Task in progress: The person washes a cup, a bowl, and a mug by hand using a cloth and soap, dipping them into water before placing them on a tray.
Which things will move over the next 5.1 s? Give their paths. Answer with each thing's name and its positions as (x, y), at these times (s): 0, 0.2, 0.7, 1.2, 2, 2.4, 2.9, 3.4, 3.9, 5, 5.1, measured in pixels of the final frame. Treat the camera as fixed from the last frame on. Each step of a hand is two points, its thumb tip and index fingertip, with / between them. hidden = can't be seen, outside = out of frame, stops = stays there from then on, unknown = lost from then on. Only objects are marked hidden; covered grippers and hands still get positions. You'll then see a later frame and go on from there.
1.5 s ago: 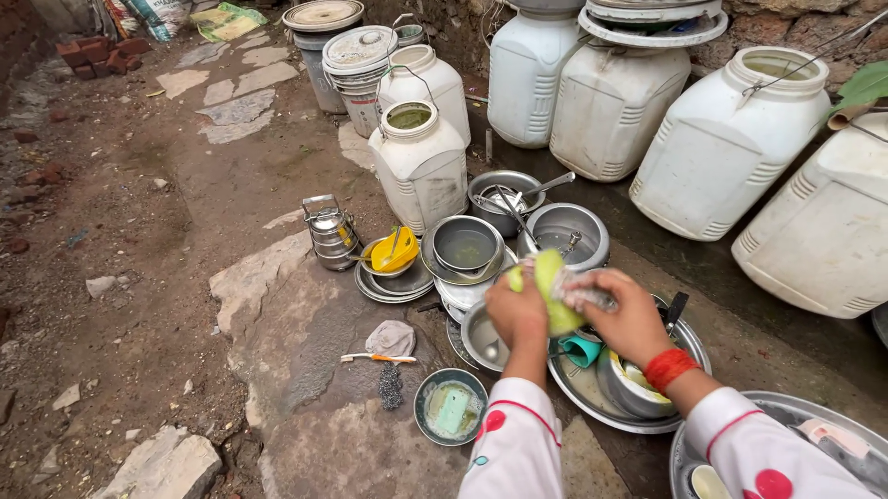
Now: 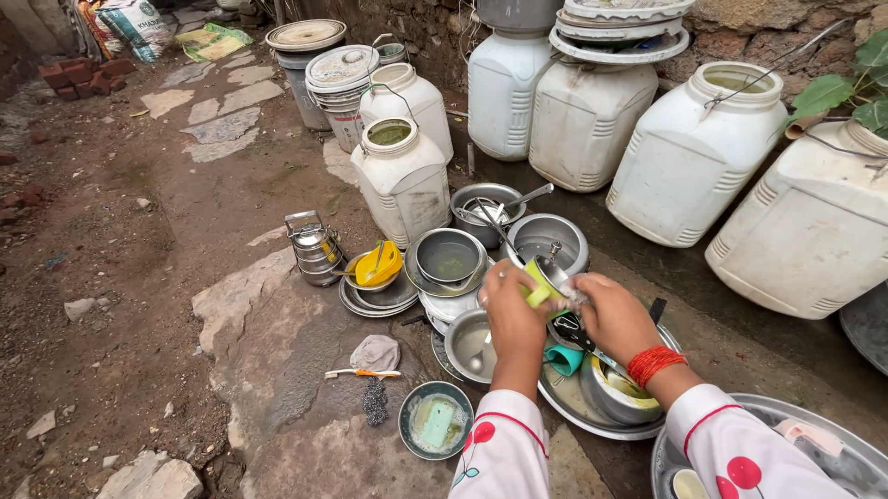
lime green mug: (540, 284) (543, 285) (527, 284) (563, 279) (520, 281) (526, 272) (533, 279) (550, 281) (546, 278) (533, 278) (538, 278)
soapy whitish scrubbing cloth: (572, 295) (571, 288) (570, 303) (562, 299) (550, 293) (545, 307) (564, 289) (566, 289) (568, 289) hidden hidden
left hand: (554, 306)/(530, 284) (552, 276)/(514, 269) (519, 267)/(519, 274) (556, 261)/(556, 261) (498, 264)/(520, 261) (503, 260)/(526, 257) (509, 258)/(530, 275) (522, 259)/(544, 266) (537, 261)/(552, 274) (519, 260)/(547, 270) (524, 261)/(548, 270)
right hand: (584, 307)/(572, 288) (588, 299)/(577, 281) (581, 323)/(562, 297) (571, 311)/(562, 291) (565, 324)/(536, 303) (536, 324)/(523, 279) (558, 332)/(539, 312) (556, 348)/(551, 334) (570, 344)/(544, 315) (567, 330)/(542, 311) (563, 344)/(542, 329)

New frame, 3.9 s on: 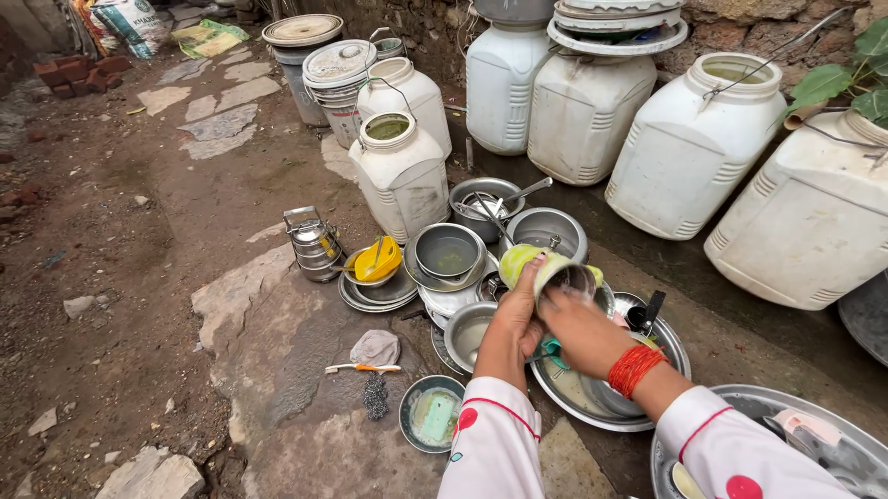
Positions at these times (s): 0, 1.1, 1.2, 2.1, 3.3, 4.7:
lime green mug: (547, 274) (534, 275) (539, 275) (560, 271) (528, 276) (542, 273)
soapy whitish scrubbing cloth: (569, 286) hidden hidden hidden (538, 318) hidden
left hand: (537, 258)/(552, 270) (519, 257)/(547, 266) (525, 257)/(548, 267) (544, 252)/(569, 262) (516, 257)/(540, 269) (540, 254)/(541, 270)
right hand: (570, 340)/(544, 312) (567, 326)/(543, 308) (563, 340)/(543, 325) (553, 301)/(543, 286) (544, 329)/(525, 307) (542, 290)/(537, 276)

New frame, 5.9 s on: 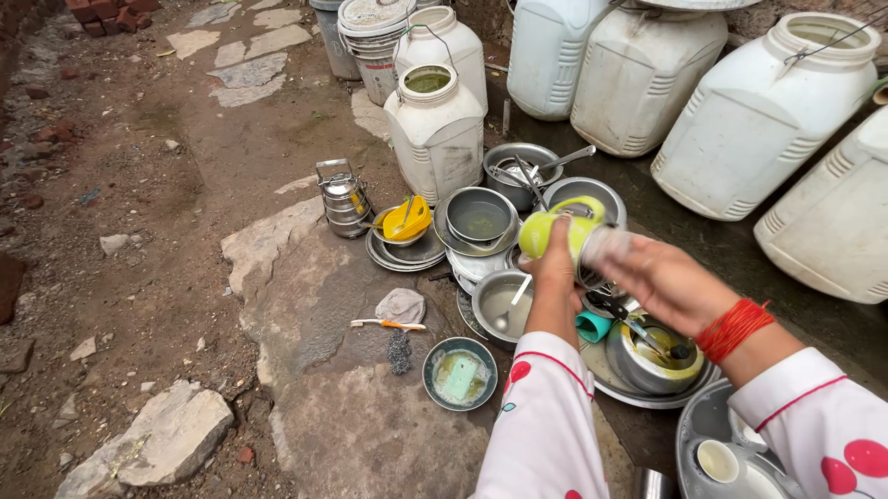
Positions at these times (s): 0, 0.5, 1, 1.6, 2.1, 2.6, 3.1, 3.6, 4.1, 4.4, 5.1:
lime green mug: (563, 237) (570, 239) (567, 242) (579, 237) (580, 248) (588, 243) (569, 246) (568, 239) (578, 239) (571, 236) (626, 273)
soapy whitish scrubbing cloth: (605, 248) (598, 282) (604, 284) (604, 280) (608, 268) (615, 281) (601, 288) (598, 276) (635, 237) (612, 273) (670, 218)
left hand: (571, 215)/(532, 253) (574, 221)/(530, 259) (575, 220)/(526, 257) (582, 218)/(532, 252) (586, 226)/(531, 263) (593, 217)/(543, 251) (570, 220)/(521, 257) (574, 223)/(525, 253) (595, 219)/(550, 240) (581, 213)/(526, 251) (618, 243)/(608, 260)
right hand: (608, 263)/(592, 253) (619, 287)/(591, 268) (623, 289)/(592, 266) (624, 287)/(600, 268) (622, 290)/(599, 282) (634, 293)/(599, 280) (622, 296)/(584, 276) (598, 281)/(584, 262) (640, 233)/(622, 234) (606, 289)/(601, 265) (681, 236)/(662, 202)

